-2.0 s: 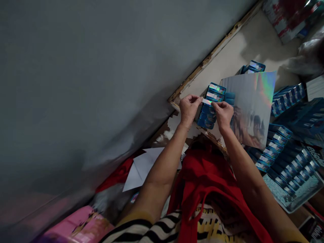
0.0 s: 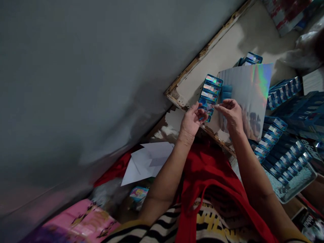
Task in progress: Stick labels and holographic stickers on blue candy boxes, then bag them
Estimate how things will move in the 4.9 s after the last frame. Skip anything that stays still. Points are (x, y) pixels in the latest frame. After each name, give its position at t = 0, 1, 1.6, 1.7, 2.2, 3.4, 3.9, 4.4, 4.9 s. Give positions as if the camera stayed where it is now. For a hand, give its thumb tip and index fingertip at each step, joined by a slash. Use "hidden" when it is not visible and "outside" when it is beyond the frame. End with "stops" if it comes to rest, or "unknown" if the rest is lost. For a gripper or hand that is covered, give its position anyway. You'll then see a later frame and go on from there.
holographic sticker sheet: (247, 98) (247, 98) (247, 98) (247, 98) (247, 98) (250, 107) (252, 105) (255, 107) (257, 103)
small holographic sticker strip: (208, 107) (203, 103) (203, 102) (203, 102) (206, 103) hidden hidden hidden hidden
left hand: (201, 102)/(201, 106) (198, 98)/(198, 99) (199, 98)/(198, 99) (200, 99)/(198, 99) (197, 96)/(196, 95) (260, 64)/(259, 66) (266, 64)/(265, 66) (273, 63)/(271, 65) (274, 61)/(273, 62)
right hand: (216, 103)/(225, 103) (208, 101)/(215, 102) (208, 100)/(213, 102) (208, 101)/(215, 102) (214, 106)/(218, 101) (269, 64)/(264, 63) (273, 72)/(274, 65) (281, 63)/(275, 68) (298, 68)/(294, 70)

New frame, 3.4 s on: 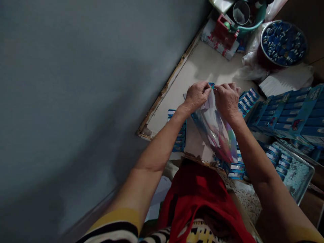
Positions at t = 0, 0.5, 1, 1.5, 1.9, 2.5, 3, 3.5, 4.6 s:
holographic sticker sheet: (215, 127) (215, 125) (219, 126) (219, 122) (204, 110) stops
small holographic sticker strip: hidden hidden hidden hidden (220, 112) (176, 151) (171, 141) (173, 140) (170, 143)
small holographic sticker strip: hidden hidden hidden hidden (231, 139) (182, 164) hidden hidden (168, 152)
left hand: (209, 90)/(210, 91) (213, 89)/(213, 90) (216, 88)/(216, 89) (219, 85)/(219, 85) (206, 93)/(215, 102) (171, 150)/(172, 152) (163, 139)/(165, 142) (168, 138)/(168, 139) (164, 149)/(162, 152)
right hand: (214, 89)/(212, 88) (219, 96)/(219, 89) (217, 91)/(217, 94) (229, 93)/(228, 95) (223, 113)/(226, 114) (178, 149)/(183, 149) (173, 140)/(176, 141) (175, 139)/(183, 138) (173, 150)/(181, 149)

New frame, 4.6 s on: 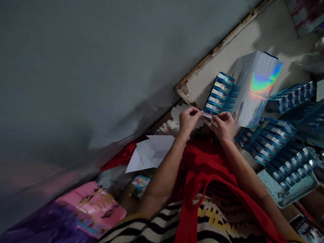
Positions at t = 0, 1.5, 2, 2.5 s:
holographic sticker sheet: (255, 86) (260, 95) (319, 54) outside
right hand: (214, 115)/(219, 117) (269, 84)/(276, 82) unknown

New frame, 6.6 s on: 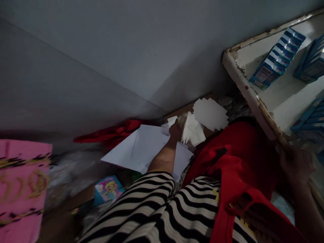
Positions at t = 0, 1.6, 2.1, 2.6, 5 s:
row of blue candy boxes: hidden outside outside outside (298, 174)
stack of clear plastic bags: (191, 130) (190, 118) (312, 168) outside outside
right hand: (277, 149)/(287, 149) (203, 128)/(202, 121) outside/(314, 191) outside outside/(316, 194)

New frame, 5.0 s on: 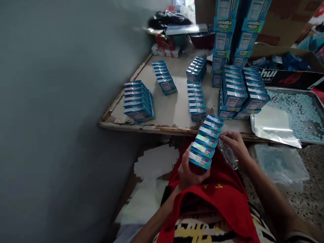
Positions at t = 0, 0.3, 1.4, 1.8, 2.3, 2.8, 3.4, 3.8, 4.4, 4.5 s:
row of blue candy boxes: (207, 142) (216, 141) (210, 144) (211, 146) (206, 145) (209, 150) stops
stack of blue candy boxes: (196, 102) (196, 102) (196, 97) (185, 94) stops
single clear plastic bag: (228, 153) (235, 126) (233, 131) (236, 135) (246, 142) (193, 105) (200, 96) (198, 107) (197, 80) (200, 95)
left hand: (208, 165)/(184, 149) (212, 164)/(195, 142) (206, 112)/(185, 95) (200, 152)/(193, 145) (206, 148)/(205, 141) (204, 153)/(205, 146) (197, 109)/(198, 107) (187, 109)/(189, 111) (189, 117)/(188, 120) (191, 119)/(190, 121)
right hand: (220, 135)/(221, 141) (221, 129)/(221, 132) (223, 139)/(223, 143) (227, 142)/(226, 143) (270, 123)/(254, 125) (199, 111)/(200, 112) (200, 108)/(201, 107) (197, 114)/(202, 110) (215, 111)/(212, 112) (216, 117)/(212, 117)

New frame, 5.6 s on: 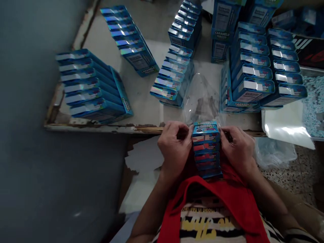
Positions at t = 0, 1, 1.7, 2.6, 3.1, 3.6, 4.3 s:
row of blue candy boxes: (207, 148) (207, 148) (207, 148) (207, 148) (214, 147) (203, 127) (205, 117)
single clear plastic bag: (202, 101) (206, 94) (207, 117) (217, 131) (216, 136) (205, 121) (207, 114)
left hand: (191, 125)/(189, 132) (190, 129)/(184, 130) (199, 149)/(200, 150) (205, 165)/(208, 163) (209, 167)/(203, 150) (205, 165)/(201, 147) (205, 151)/(188, 134)
right hand: (222, 130)/(220, 131) (223, 139)/(221, 139) (228, 152)/(222, 155) (233, 168)/(229, 166) (233, 174)/(234, 155) (209, 175)/(220, 136) (213, 150)/(220, 143)

